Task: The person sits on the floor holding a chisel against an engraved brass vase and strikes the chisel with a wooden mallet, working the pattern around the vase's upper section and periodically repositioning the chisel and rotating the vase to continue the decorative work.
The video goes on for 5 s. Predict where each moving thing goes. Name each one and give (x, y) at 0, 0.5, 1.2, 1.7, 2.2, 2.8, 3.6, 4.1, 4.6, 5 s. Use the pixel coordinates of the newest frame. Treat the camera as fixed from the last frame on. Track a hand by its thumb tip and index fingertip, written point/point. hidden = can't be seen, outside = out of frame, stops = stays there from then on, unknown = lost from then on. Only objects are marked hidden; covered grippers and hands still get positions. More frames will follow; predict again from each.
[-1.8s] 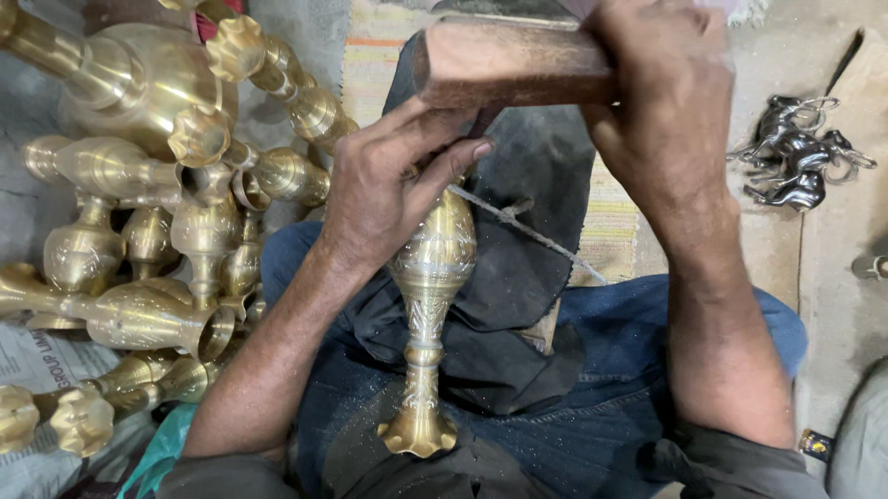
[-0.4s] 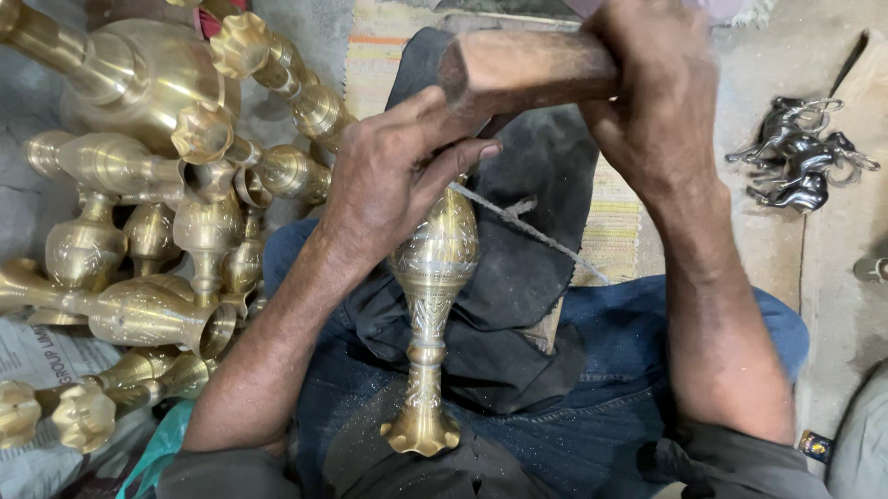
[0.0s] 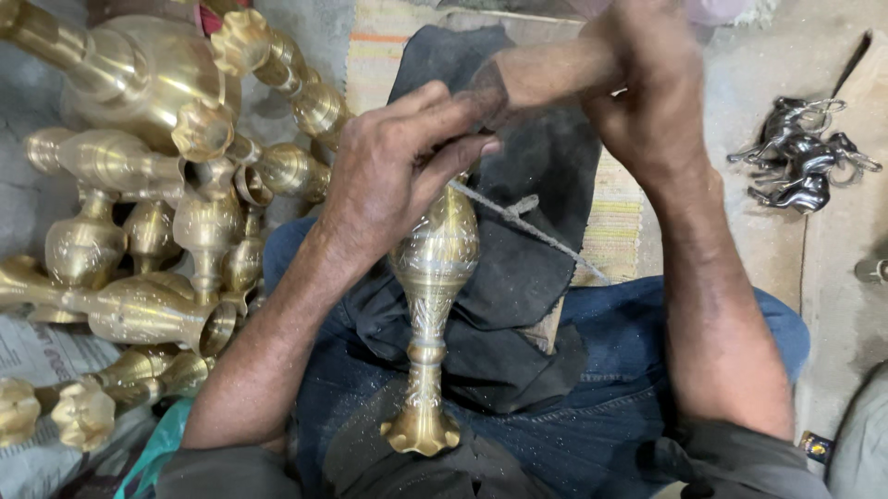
wooden block mallet: (558, 72) (610, 34) (571, 80) (648, 32) (579, 80) (581, 86) (582, 87) (468, 90) (495, 70) (723, 22)
small dark metal chisel: (488, 125) (501, 116) (487, 130) (501, 122) (491, 130) (491, 134) (488, 135) (367, 103) (470, 132) (471, 138)
left hand: (492, 155)/(497, 106) (492, 156)/(500, 90) (491, 156)/(497, 108) (490, 156)/(501, 102) (491, 158)/(500, 105) (486, 165)/(500, 116) (484, 168)/(500, 114) (386, 120)/(359, 69) (472, 161)/(465, 110) (477, 165)/(473, 118)
right hand: (592, 51)/(603, 44) (581, 53)/(603, 44) (590, 41)/(608, 43) (590, 42)/(610, 47) (597, 35)/(615, 37) (593, 35)/(613, 30) (592, 61)/(623, 22) (478, 168)/(488, 147) (511, 147)/(517, 94) (605, 55)/(634, 24)

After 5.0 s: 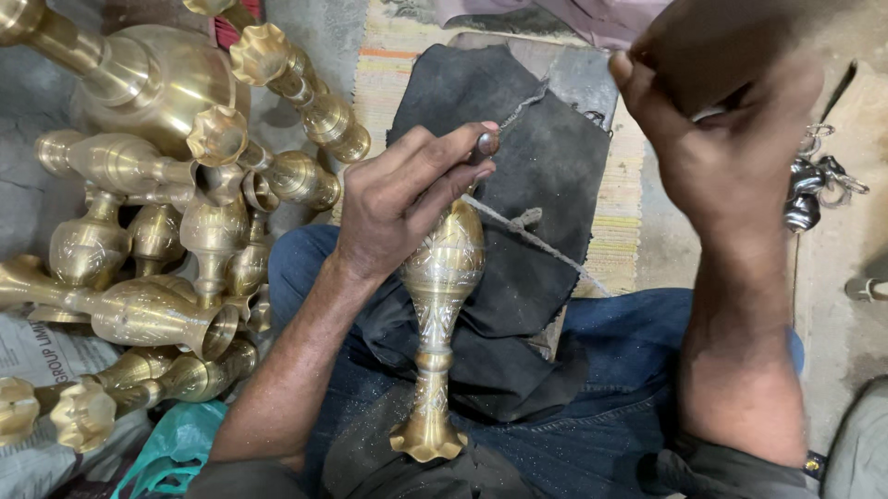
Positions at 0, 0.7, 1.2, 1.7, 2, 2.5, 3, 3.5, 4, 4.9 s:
wooden block mallet: (721, 49) (565, 92) (566, 92) (573, 81) (663, 62) (551, 61) (545, 85) (631, 59) (536, 83) (613, 49)
small dark metal chisel: (480, 150) (474, 148) (472, 146) (473, 139) (476, 136) (479, 129) (481, 134) (485, 130) (485, 133) (495, 127)
left hand: (485, 176)/(483, 131) (482, 171)/(481, 132) (478, 166)/(472, 134) (481, 168)/(475, 115) (478, 170)/(475, 117) (482, 163)/(475, 107) (483, 165)/(475, 127) (484, 163)/(478, 109) (487, 167)/(485, 127) (493, 162)/(493, 102)
right hand: (611, 75)/(638, 48) (627, 81)/(647, 66) (623, 90)/(645, 64) (633, 104)/(645, 75) (612, 100)/(632, 54) (614, 96)/(625, 75) (622, 96)/(629, 73) (602, 95)/(612, 68) (589, 99)/(599, 72) (601, 76)/(615, 33)

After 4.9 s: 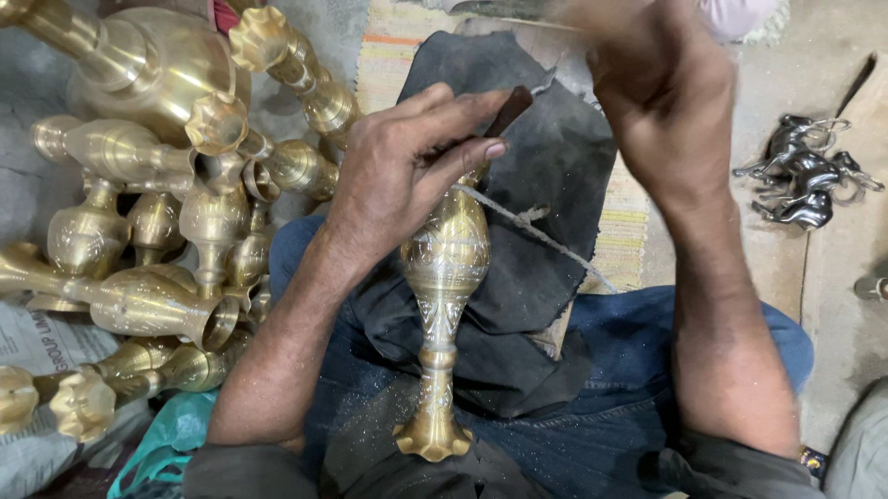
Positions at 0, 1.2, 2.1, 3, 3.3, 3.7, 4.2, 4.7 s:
wooden block mallet: (627, 39) (646, 43) (555, 73) (601, 45) (556, 60) (590, 67) (556, 65) (621, 48)
small dark metal chisel: (502, 119) (480, 117) (482, 119) (488, 117) (486, 118) (486, 120) (483, 122) (481, 125)
left hand: (499, 155)/(501, 93) (481, 154)/(474, 98) (482, 154)/(479, 106) (479, 159)/(479, 105) (483, 157)/(481, 105) (478, 159)/(478, 106) (479, 158)/(479, 102) (473, 164)/(475, 111)
right hand: (613, 67)/(630, 22) (612, 96)/(648, 82) (612, 91)/(636, 72) (604, 94)/(636, 69) (597, 101)/(619, 78) (594, 96)/(601, 83) (605, 82)/(635, 53) (583, 108)/(616, 77)

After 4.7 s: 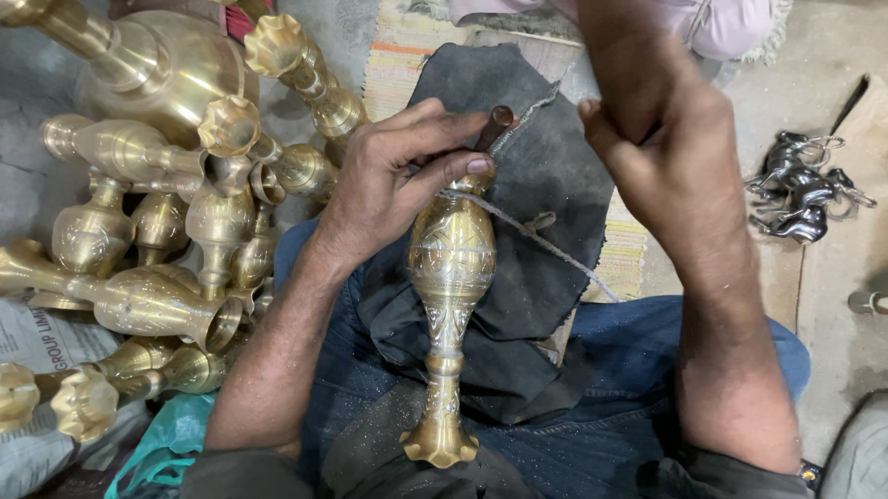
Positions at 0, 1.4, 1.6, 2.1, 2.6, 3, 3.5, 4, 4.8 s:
wooden block mallet: (627, 62) (530, 87) (579, 97) (561, 119) (568, 117) (569, 71) (561, 106) (567, 101) (558, 75)
small dark metal chisel: (490, 133) (476, 147) (480, 151) (479, 147) (479, 143) (478, 139) (475, 145) (475, 141) (486, 128)
left hand: (481, 171)/(485, 120) (482, 177)/(475, 137) (483, 181)/(474, 148) (484, 180)/(483, 153) (484, 174)/(486, 141) (481, 167)/(478, 114) (483, 171)/(473, 145) (486, 160)/(476, 134) (487, 161)/(480, 109)
right hand: (590, 119)/(622, 90) (558, 123)/(573, 77) (651, 87)/(653, 54) (632, 117)/(648, 80) (631, 112)/(648, 85) (634, 103)/(647, 73) (636, 108)/(650, 94) (637, 116)/(657, 86) (606, 112)/(639, 56)

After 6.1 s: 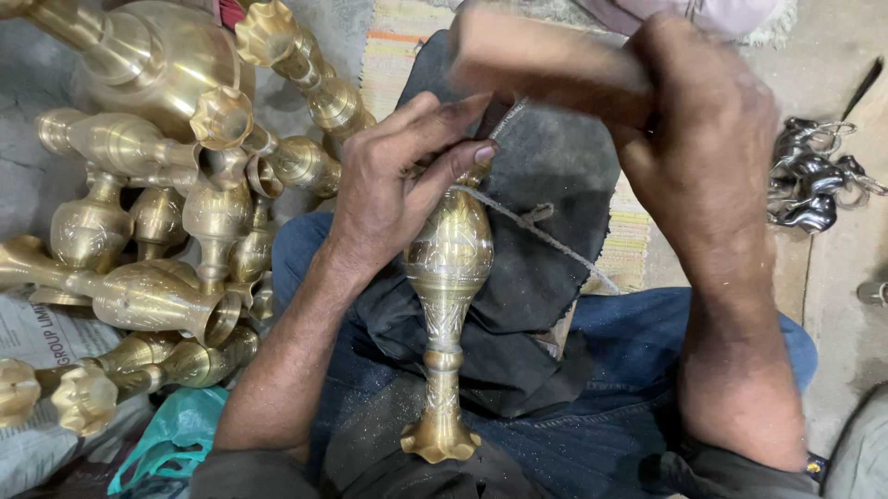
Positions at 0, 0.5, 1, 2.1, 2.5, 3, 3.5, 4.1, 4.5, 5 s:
wooden block mallet: (562, 69) (566, 69) (743, 26) (651, 40) (585, 59) (583, 50) (566, 79) (553, 83) (545, 88) (506, 116)
small dark metal chisel: (490, 119) (461, 112) (472, 119) (476, 115) (477, 116) (480, 115) (475, 123) (473, 128) (471, 130) (404, 122)
left hand: (486, 160)/(484, 99) (469, 148)/(458, 93) (478, 155)/(469, 96) (477, 153)/(472, 95) (478, 154)/(473, 93) (477, 156)/(475, 99) (480, 156)/(472, 99) (475, 160)/(473, 106) (465, 163)/(465, 118) (428, 144)/(413, 102)
right hand: (617, 91)/(643, 67) (644, 104)/(651, 70) (626, 67)/(666, 62) (639, 100)/(655, 61) (614, 100)/(649, 66) (602, 110)/(638, 42) (611, 95)/(649, 64) (611, 109)/(640, 81) (584, 116)/(615, 88) (492, 172)/(493, 169)

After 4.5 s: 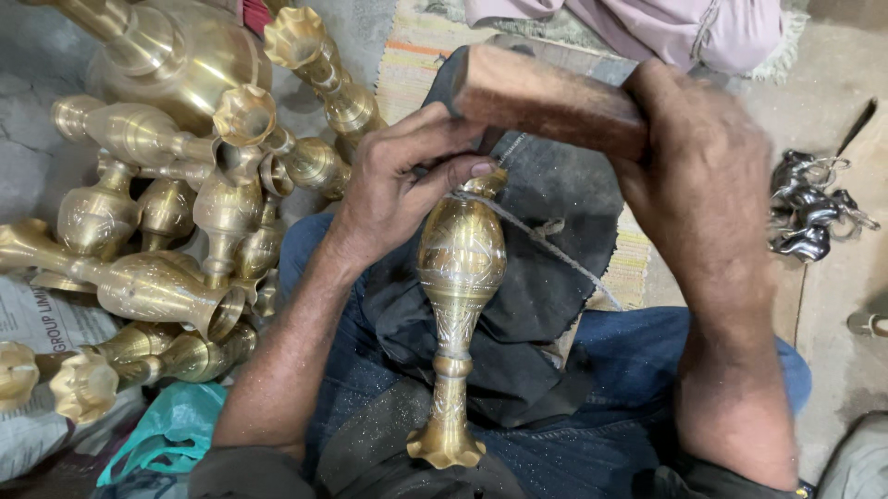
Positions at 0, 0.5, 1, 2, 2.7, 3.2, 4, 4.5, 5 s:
wooden block mallet: (562, 105) (520, 130) (584, 121) (597, 98) (640, 69) (649, 79) (588, 89) (657, 83) (569, 98)
small dark metal chisel: (488, 141) (424, 129) (448, 135) (495, 148) (497, 143) (496, 137) (502, 131) (503, 132) (502, 140)
left hand: (480, 173)/(483, 129) (446, 152)/(434, 110) (491, 179)/(484, 142) (495, 173)/(491, 127) (496, 172)/(497, 122) (493, 172)/(492, 119) (497, 169)/(492, 111) (498, 170)/(495, 116) (506, 171)/(506, 122)
right hand: (598, 134)/(630, 110) (504, 183)/(503, 181) (644, 129)/(648, 90) (632, 125)/(658, 81) (651, 119)/(667, 94) (638, 120)/(657, 86) (621, 127)/(645, 74) (610, 122)/(636, 74) (626, 119)/(644, 86)

